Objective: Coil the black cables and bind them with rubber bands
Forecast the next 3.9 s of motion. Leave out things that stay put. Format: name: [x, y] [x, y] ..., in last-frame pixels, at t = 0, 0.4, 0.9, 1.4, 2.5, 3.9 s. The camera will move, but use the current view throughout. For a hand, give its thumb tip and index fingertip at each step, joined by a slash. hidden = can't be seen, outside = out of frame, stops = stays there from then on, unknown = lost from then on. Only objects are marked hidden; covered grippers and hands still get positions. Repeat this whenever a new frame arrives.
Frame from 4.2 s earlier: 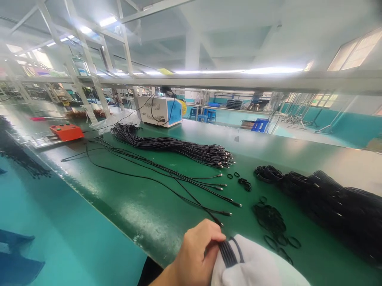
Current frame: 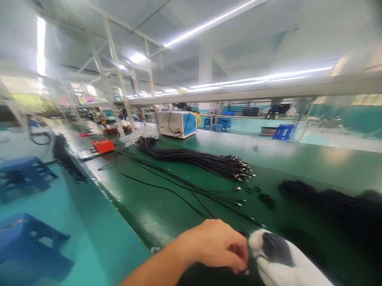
black cable: hidden [264, 244] [261, 242] [282, 253] [260, 236] [258, 243]
black rubber band: hidden [257, 244] [248, 244] hidden hidden hidden
left hand: [248, 274]/[249, 270] [255, 269]/[263, 227] [244, 243]/[251, 256] [264, 240]/[259, 232] [254, 222]/[252, 229] [243, 226]/[253, 218]

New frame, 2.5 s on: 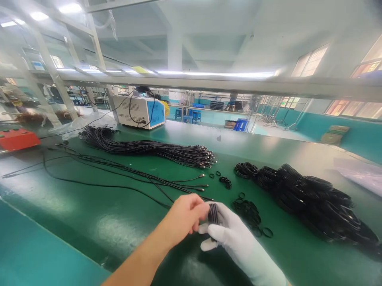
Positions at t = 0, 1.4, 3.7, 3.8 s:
left hand: [210, 207]/[208, 213] [201, 213]/[209, 202] [214, 242]/[220, 241] [216, 254]/[225, 252]
right hand: [209, 227]/[203, 209] [216, 219]/[200, 219] [271, 191]/[268, 182] [257, 194]/[255, 184]

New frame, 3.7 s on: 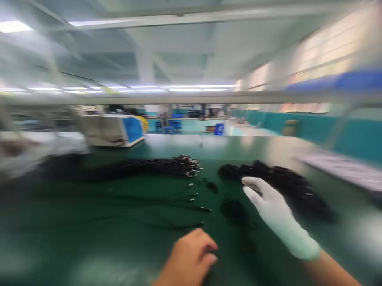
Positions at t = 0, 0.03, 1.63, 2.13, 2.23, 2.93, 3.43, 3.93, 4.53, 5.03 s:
black cable: [113, 225] [113, 225] [121, 225] [239, 197] [240, 197] [205, 250] [207, 235] [208, 241] [199, 269] [202, 236]
left hand: [207, 255]/[212, 252] [210, 267]/[218, 262] [196, 213]/[200, 220] unknown
right hand: [247, 189]/[244, 181] [236, 195]/[234, 186] [209, 233]/[188, 259] [238, 183]/[225, 193] [239, 181]/[229, 193] [203, 241]/[184, 252] [204, 219]/[194, 220] [212, 225]/[192, 220] [203, 266]/[192, 264] [198, 220]/[189, 215]

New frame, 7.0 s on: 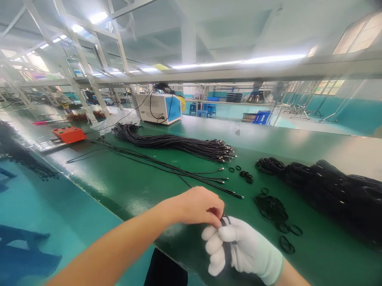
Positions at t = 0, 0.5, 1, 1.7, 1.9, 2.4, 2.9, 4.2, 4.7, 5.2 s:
black cable: [227, 246] [232, 226] [166, 232] [254, 246] [252, 243] [250, 226] [221, 254] [247, 227] [222, 258] [228, 230]
left hand: [223, 227]/[218, 225] [165, 227]/[164, 235] unknown
right hand: [222, 235]/[207, 238] [234, 225]/[214, 213] [241, 280]/[208, 278] [259, 237]/[214, 260] [256, 243]/[213, 258] [281, 181]/[273, 183] [228, 245]/[198, 245] [248, 208]/[232, 199] [228, 278]/[214, 256] [222, 217]/[211, 203]

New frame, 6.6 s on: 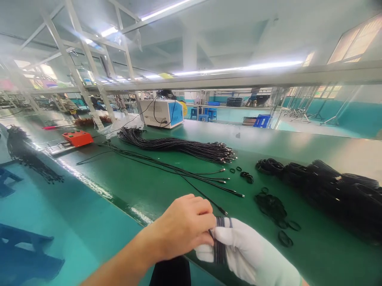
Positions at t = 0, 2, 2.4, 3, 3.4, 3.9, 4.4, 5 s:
black cable: [220, 241] [222, 243] [226, 244] [225, 236] [228, 222] [235, 219] [234, 219] [236, 212]
left hand: [214, 235]/[206, 232] [207, 237]/[215, 233] [214, 233]/[229, 226] [218, 218]/[233, 222] [218, 212]/[233, 216] [224, 205]/[233, 202] [227, 209]/[226, 207] [225, 217]/[226, 212]
right hand: [215, 231]/[202, 230] [220, 268]/[204, 262] unknown

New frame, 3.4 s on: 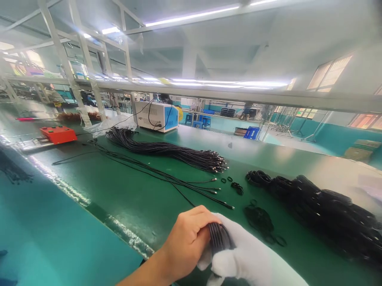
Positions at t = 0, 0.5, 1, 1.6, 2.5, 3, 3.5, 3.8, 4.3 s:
black cable: [220, 241] [228, 236] [226, 235] [228, 228] [221, 237] [233, 239] [240, 229] [248, 215] hidden
black rubber band: hidden hidden hidden hidden hidden hidden [259, 209] [241, 195] hidden
left hand: [211, 228]/[226, 233] [216, 220]/[226, 217] [219, 223]/[218, 222] [216, 233]/[218, 228] [209, 224]/[216, 228] [237, 208]/[238, 211] [256, 206]/[256, 209] [244, 196]/[236, 199] [221, 218]/[217, 223]
right hand: [213, 269]/[202, 232] [223, 241]/[209, 230] [219, 235]/[210, 234] [221, 222]/[216, 228] [214, 246]/[211, 241] [232, 253]/[216, 246] [233, 227]/[224, 230] [239, 216]/[231, 207] unknown

